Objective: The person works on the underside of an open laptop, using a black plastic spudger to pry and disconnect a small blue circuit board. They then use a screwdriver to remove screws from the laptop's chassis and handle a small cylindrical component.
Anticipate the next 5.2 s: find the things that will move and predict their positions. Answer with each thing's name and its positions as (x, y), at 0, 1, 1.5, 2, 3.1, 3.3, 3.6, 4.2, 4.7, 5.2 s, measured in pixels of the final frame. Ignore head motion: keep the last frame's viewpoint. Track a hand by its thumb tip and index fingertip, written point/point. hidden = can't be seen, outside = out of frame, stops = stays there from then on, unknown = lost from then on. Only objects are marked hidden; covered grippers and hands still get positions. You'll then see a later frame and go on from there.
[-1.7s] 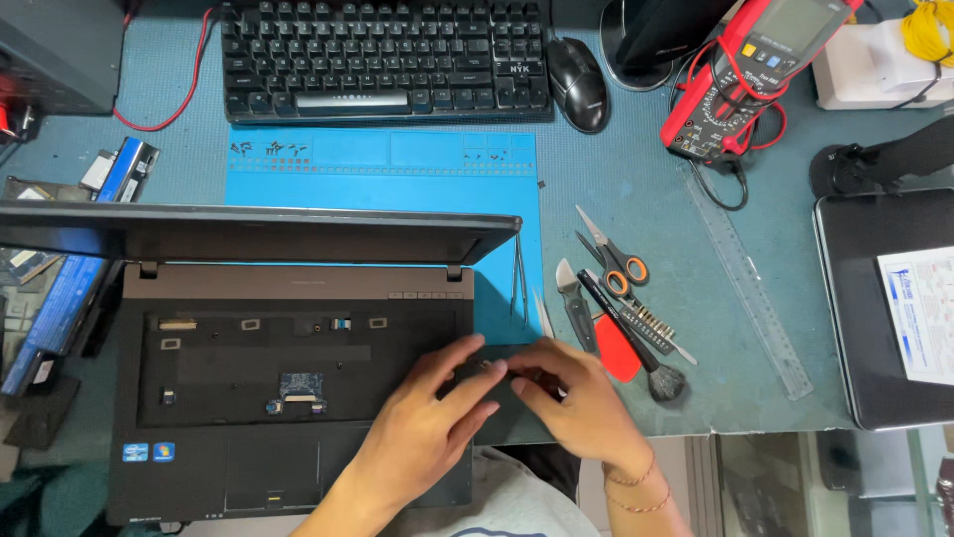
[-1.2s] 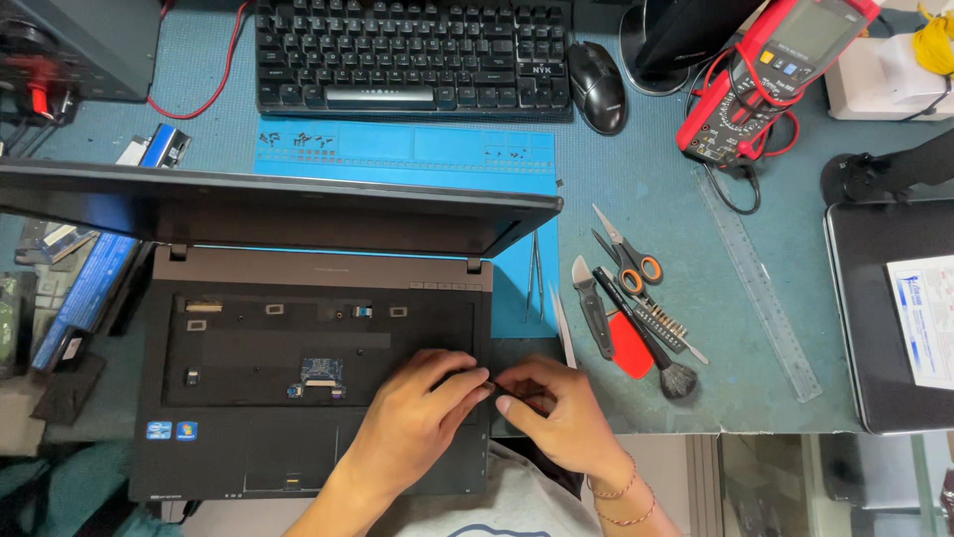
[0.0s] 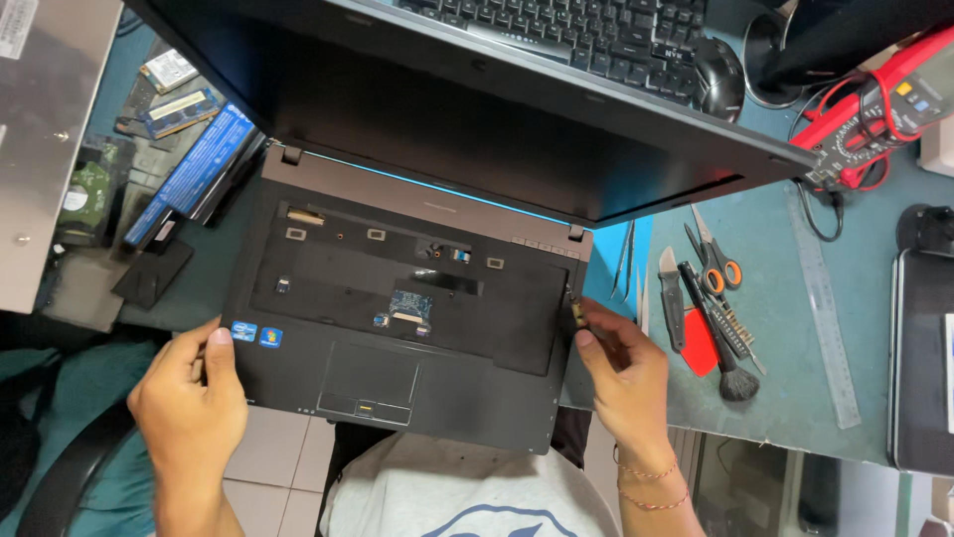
black and red screwdriver with brass-colored tip: (590, 328) (586, 290) (494, 342) (508, 352) (526, 353) (522, 348) (514, 349) (515, 345) (530, 349) (540, 356)
left hand: (215, 339)/(219, 323) (248, 349)/(247, 338) (446, 331)/(453, 308) (451, 325)/(453, 312) (452, 355)/(451, 334) (447, 352)/(447, 335) (451, 356)/(457, 339) (449, 350)/(454, 331) (462, 349)/(465, 331) (471, 350)/(475, 334)
right hand: (583, 334)/(582, 319) (578, 292)/(582, 279) (484, 345)/(471, 336) (497, 355)/(484, 340) (510, 360)/(509, 319) (509, 353)/(510, 322) (497, 357)/(503, 339) (498, 352)/(502, 335) (508, 356)/(514, 341) (524, 357)/(519, 346)

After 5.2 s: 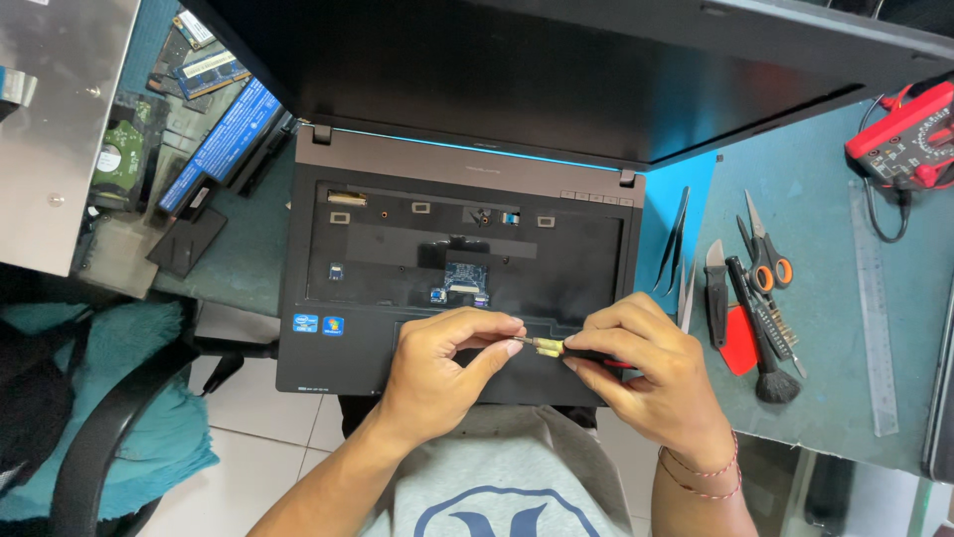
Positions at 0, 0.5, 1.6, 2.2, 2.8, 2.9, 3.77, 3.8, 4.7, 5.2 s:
black and red screwdriver with brass-colored tip: (587, 355) (581, 355) (591, 365) (596, 367) (597, 368) (593, 370) (573, 358) (572, 357) (577, 259) (551, 255)
left hand: (514, 345)/(519, 328) (521, 352)/(527, 330) (550, 365)/(548, 356) (548, 356)/(553, 356) (544, 353)/(554, 356) (541, 357)/(552, 360) (508, 342)/(520, 346) (505, 340)/(517, 343) (474, 323)/(463, 302) (529, 362)/(505, 305)
right hand: (569, 355)/(566, 344) (562, 359)/(563, 347) (564, 365)/(564, 353) (568, 365)/(565, 354) (570, 367)/(567, 356) (567, 369)/(564, 358) (556, 362)/(561, 349) (555, 359)/(563, 347) (585, 261)/(632, 219) (553, 260)/(568, 217)

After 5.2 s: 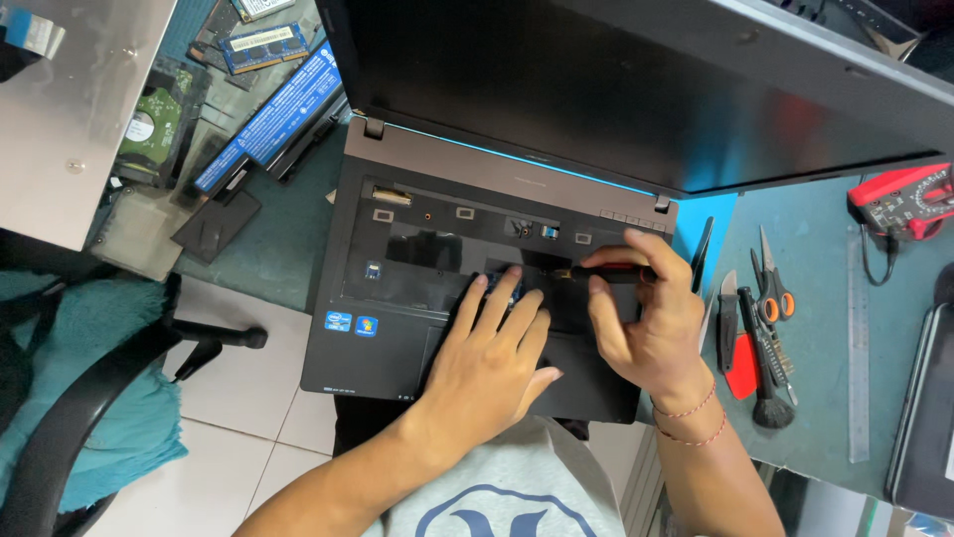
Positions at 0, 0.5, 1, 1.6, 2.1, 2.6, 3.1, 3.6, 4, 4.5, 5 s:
black and red screwdriver with brass-colored tip: (604, 273) (583, 273) (575, 286) (579, 268) (577, 279) (580, 276) (574, 282) (579, 281) (614, 340) (604, 366) (606, 383)
left hand: (559, 374)/(541, 316) (552, 369)/(541, 311) (551, 371)/(538, 316) (560, 376)/(540, 318) (519, 388)/(551, 321) (510, 392)/(550, 323) (512, 391)/(549, 321) (524, 411)/(549, 323) (543, 354)/(535, 326) (537, 359)/(548, 362) (497, 379)/(489, 391)
right hand: (601, 277)/(629, 238) (580, 282)/(588, 238) (556, 290)/(605, 294) (560, 259)/(632, 275) (585, 293)/(588, 269) (568, 267)/(630, 278) (568, 285)/(605, 276) (569, 287)/(601, 276) (632, 329)/(627, 347) (613, 354)/(609, 384) (630, 366)/(620, 395)

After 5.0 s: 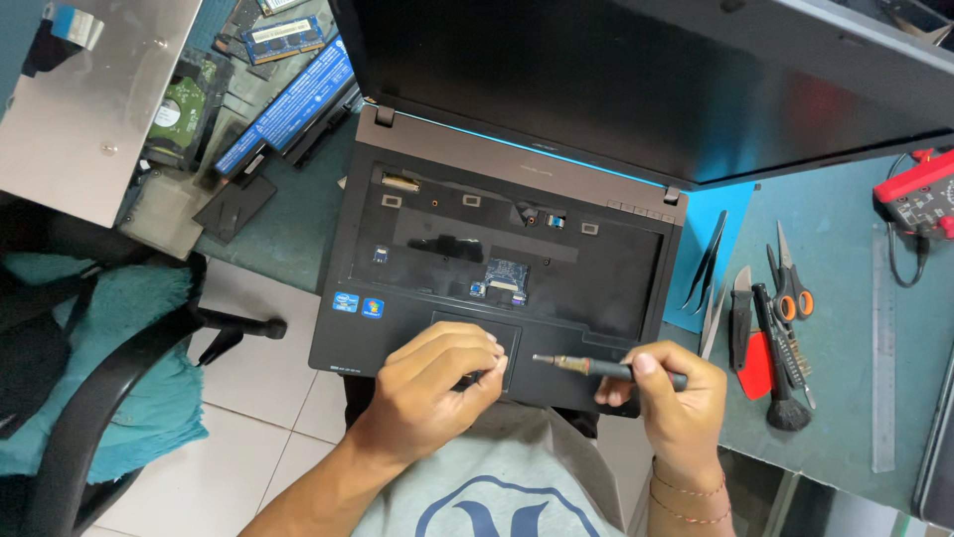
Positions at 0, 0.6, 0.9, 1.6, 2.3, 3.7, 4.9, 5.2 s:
black and red screwdriver with brass-colored tip: (611, 370) (598, 377) (585, 377) (515, 251) (428, 267) (436, 262) stops
left hand: (499, 358)/(491, 369) (517, 370)/(510, 377) (508, 379)/(502, 384) (449, 297)/(442, 240) (445, 304)/(426, 264) stops
right hand: (635, 353)/(626, 384) (616, 366)/(614, 378) (603, 373)/(605, 372) (502, 241)/(514, 241) (445, 275)/(458, 272) (441, 269)/(460, 226) (459, 270)/(458, 241) (477, 278)/(451, 248)

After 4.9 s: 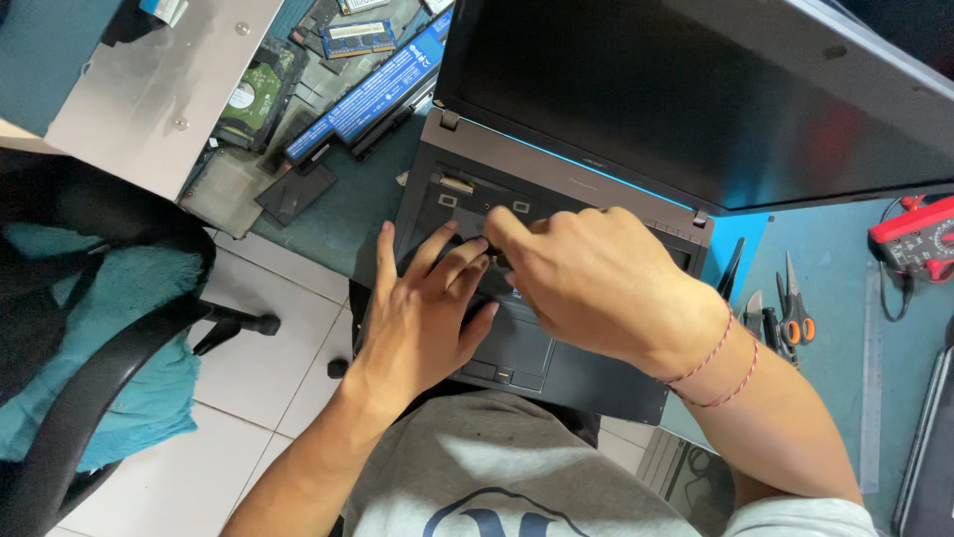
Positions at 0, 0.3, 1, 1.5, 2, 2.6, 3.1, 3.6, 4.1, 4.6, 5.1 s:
black laptop with keyboard removed: (558, 203) (558, 203) (558, 203) (558, 203) (558, 203) (558, 203) (558, 203) (558, 203) (558, 203) (558, 203) (600, 253)
black and red screwdriver with brass-colored tip: (496, 257) (498, 257) (500, 259) (502, 260) (499, 261) (499, 258) hidden hidden hidden (734, 340) (724, 353)
left hand: (491, 303)/(480, 261) (489, 301)/(481, 264) (490, 301)/(481, 265) (493, 299)/(488, 268) (491, 300)/(481, 266) (489, 301)/(484, 265) (488, 301)/(488, 266) (493, 306)/(490, 271) (489, 307)/(494, 274) (498, 303)/(489, 267) (413, 237)/(392, 199)
right hand: (518, 266)/(521, 239) (535, 275)/(512, 244) (491, 246)/(554, 253) (505, 272)/(534, 241) (511, 278)/(509, 241) (512, 267)/(528, 254) (493, 255)/(548, 258) (534, 279)/(537, 268) (530, 273)/(539, 264) (726, 352)/(737, 350) (705, 363)/(713, 369)

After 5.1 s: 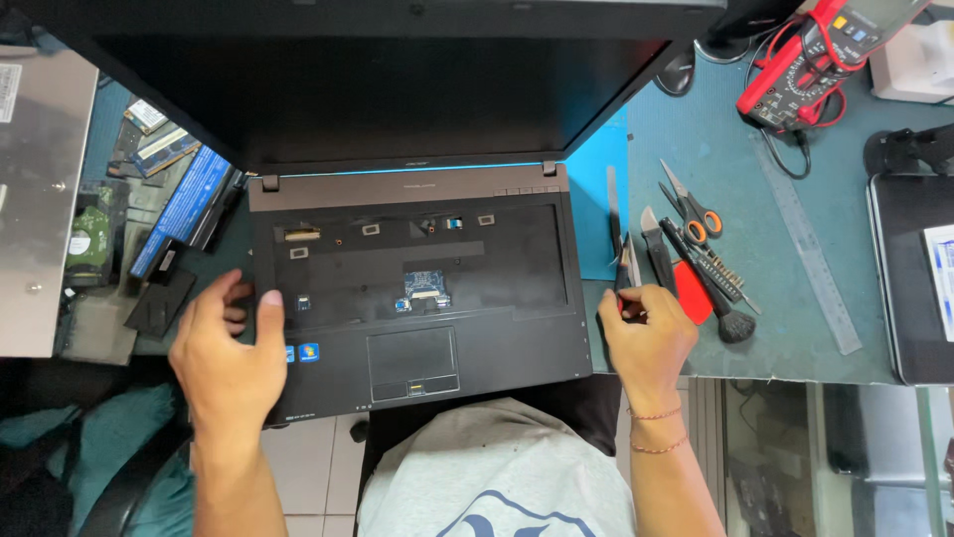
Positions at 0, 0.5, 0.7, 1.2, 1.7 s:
black laptop with keyboard removed: (414, 243) (414, 242) (422, 239) (445, 233) (443, 228)
left hand: (276, 296)/(242, 272) (269, 284)/(253, 271) (273, 271)/(258, 258) (288, 251)/(276, 237) (281, 253)/(278, 243)
right hand: (615, 293)/(621, 296) (622, 268)/(632, 261) (577, 248)/(590, 238) (580, 247)/(595, 242) (586, 243)/(598, 241)

